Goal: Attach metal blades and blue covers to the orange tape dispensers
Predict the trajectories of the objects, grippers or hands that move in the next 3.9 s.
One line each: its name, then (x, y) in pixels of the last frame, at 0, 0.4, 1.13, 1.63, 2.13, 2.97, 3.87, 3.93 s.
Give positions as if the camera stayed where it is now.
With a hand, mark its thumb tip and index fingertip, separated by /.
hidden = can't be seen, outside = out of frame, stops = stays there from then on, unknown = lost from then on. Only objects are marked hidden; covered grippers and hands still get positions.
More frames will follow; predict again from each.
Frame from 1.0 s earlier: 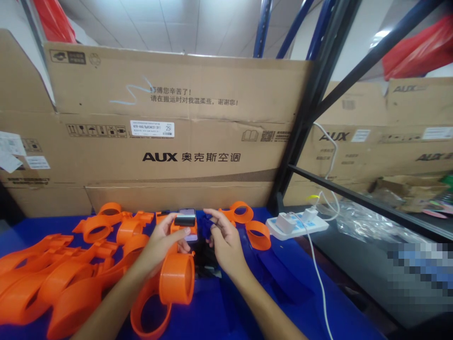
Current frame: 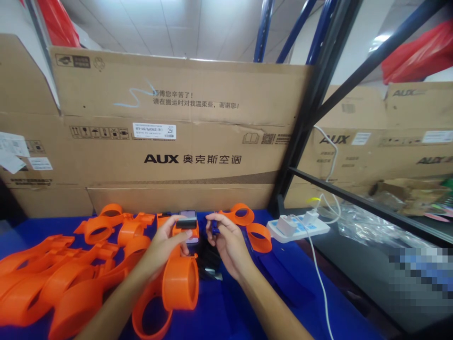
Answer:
orange tape dispenser: (180, 271) (181, 272) (186, 272) (186, 271) (187, 270) hidden (193, 279) (194, 277)
small blue cover: (214, 228) (217, 230) (204, 223) (198, 228) (198, 227) (202, 235) (197, 230) (198, 230)
right hand: (214, 224)/(210, 217) (216, 226)/(213, 223) (203, 227)/(204, 219) (201, 233)/(197, 213) (203, 238)/(197, 213) (206, 228)/(199, 213) (202, 229)/(204, 218) (203, 229)/(204, 216)

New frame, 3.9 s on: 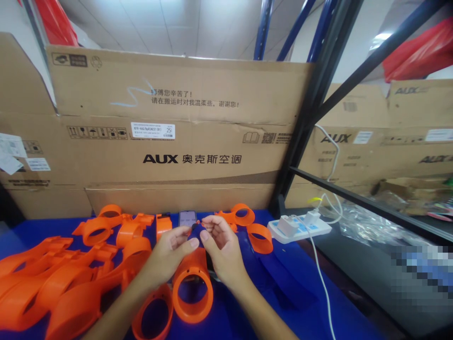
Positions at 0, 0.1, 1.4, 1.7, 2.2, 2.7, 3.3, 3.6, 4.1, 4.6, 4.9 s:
orange tape dispenser: (193, 281) (193, 280) (182, 248) (182, 247) (179, 247) (178, 247) (191, 247) (198, 250) stops
small blue cover: (197, 231) (197, 231) (165, 212) (166, 211) (161, 210) (162, 210) (172, 215) (175, 219) stops
large blue cover: hidden hidden hidden hidden hidden (209, 262) (205, 224) (205, 225) (203, 224) (206, 227) (206, 227)
left hand: (199, 238)/(201, 228) (199, 238)/(200, 228) (172, 213)/(184, 213) (171, 211)/(184, 214) (166, 209)/(182, 213) (168, 210)/(182, 213) (177, 216)/(179, 216) (182, 220)/(182, 214) (181, 220)/(181, 215) (184, 221)/(181, 213) (185, 222)/(183, 213)
right hand: (201, 230)/(204, 219) (202, 230)/(204, 217) (204, 237)/(203, 226) (206, 238)/(205, 233) (192, 288)/(194, 280) (201, 247)/(203, 250) (212, 221)/(208, 216) (206, 228)/(198, 217) (204, 230)/(201, 216) stops

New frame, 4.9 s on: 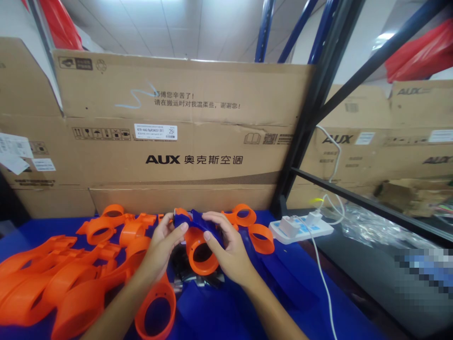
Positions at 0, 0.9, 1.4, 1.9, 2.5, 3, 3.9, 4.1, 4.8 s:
orange tape dispenser: (200, 246) (189, 221) (188, 222) (190, 228) (200, 229) (197, 229) (135, 227) (137, 227) (142, 226)
orange tape dispenser: (134, 232) (134, 232) (134, 232) (134, 232) (134, 232) (134, 226) (126, 207) (128, 210) (166, 215)
small blue cover: (180, 220) (186, 234) (187, 232) (197, 222) (214, 195) (201, 200) hidden hidden hidden
large blue cover: (208, 227) (203, 234) (203, 235) (211, 230) (214, 211) (202, 212) (141, 222) hidden hidden
left hand: (187, 222)/(185, 213) (187, 230)/(182, 207) (187, 229)/(180, 213) (189, 233)/(186, 207) (210, 258)/(206, 225) (146, 223)/(141, 210) (123, 215)/(120, 206) (123, 215)/(120, 206) (167, 227)/(165, 213)
right hand: (206, 231)/(204, 216) (201, 245)/(202, 217) (200, 245)/(201, 220) (206, 237)/(210, 211) unknown

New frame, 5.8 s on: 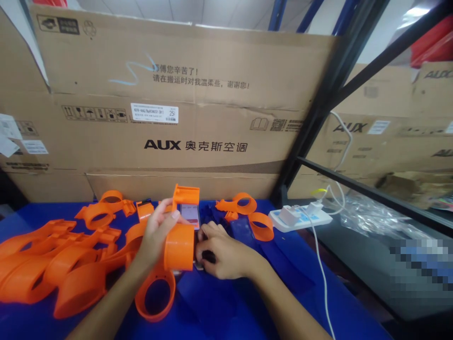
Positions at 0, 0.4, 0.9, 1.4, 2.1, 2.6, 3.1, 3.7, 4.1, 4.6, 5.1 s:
orange tape dispenser: (180, 237) (181, 238) (180, 235) (181, 236) (183, 239) (183, 252) (190, 249) (192, 253) (193, 254) (193, 255) (192, 260)
metal blade: hidden hidden hidden (188, 271) (204, 233) (213, 205) (214, 205) (216, 206) (218, 207) (216, 208) (211, 209)
left hand: (179, 210)/(179, 204) (181, 211)/(180, 205) (179, 209)/(178, 205) (180, 208)/(179, 205) (181, 207)/(182, 211) (187, 210)/(188, 226) (187, 210)/(189, 226) (191, 213)/(192, 224) (192, 214)/(192, 225) (192, 214)/(191, 226) (194, 216)/(191, 233)
right hand: (205, 260)/(203, 262) (208, 266)/(202, 267) (203, 269)/(197, 264) (199, 271)/(191, 268) (211, 228)/(209, 232) (223, 204)/(220, 202) (221, 207)/(219, 204) (223, 209)/(222, 207) (224, 208)/(223, 206) (224, 208)/(221, 207) (218, 211)/(216, 209)

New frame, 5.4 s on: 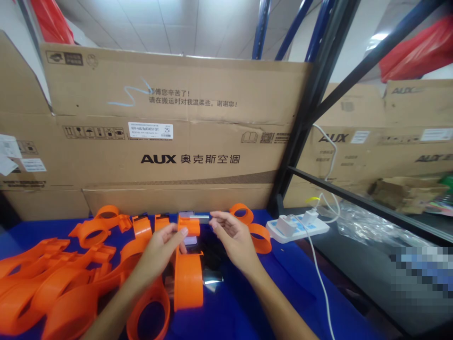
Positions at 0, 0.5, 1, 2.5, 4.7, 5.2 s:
metal blade: (200, 217) (195, 218) (185, 213) (188, 220) hidden (186, 214)
black plastic blade guard: hidden hidden hidden (204, 226) hidden (186, 219)
right hand: (212, 221)/(210, 215) (209, 227)/(203, 220) (205, 232)/(198, 227) (208, 230)/(203, 221) (209, 238)/(206, 233) (208, 228)/(209, 215)

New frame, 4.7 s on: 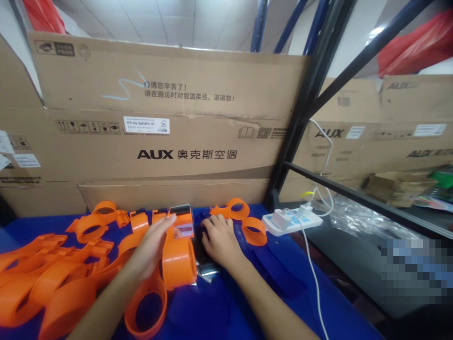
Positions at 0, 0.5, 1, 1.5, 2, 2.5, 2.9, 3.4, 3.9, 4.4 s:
orange tape dispenser: hidden (184, 258) (179, 270) (178, 274) (179, 273) (180, 269) (179, 269) (180, 267) (183, 283) (178, 283)
metal blade: hidden (182, 209) (184, 217) (181, 220) (182, 218) (181, 216) (181, 216) (180, 214) hidden hidden
black plastic blade guard: hidden (182, 213) (184, 223) (181, 224) (182, 224) (181, 222) (181, 222) (180, 220) (188, 226) (186, 228)
small blue cover: (204, 223) (204, 219) (205, 221) (206, 219) (198, 223) (194, 224) (194, 224) (193, 223) (197, 231) (193, 229)
right hand: (206, 232)/(203, 227) (205, 222)/(206, 209) (207, 223)/(202, 210) (204, 217)/(205, 212) (197, 228)/(195, 216) (197, 235)/(191, 210) (197, 236)/(192, 212) (198, 234)/(192, 212) (203, 223)/(196, 211) (196, 226)/(201, 221)

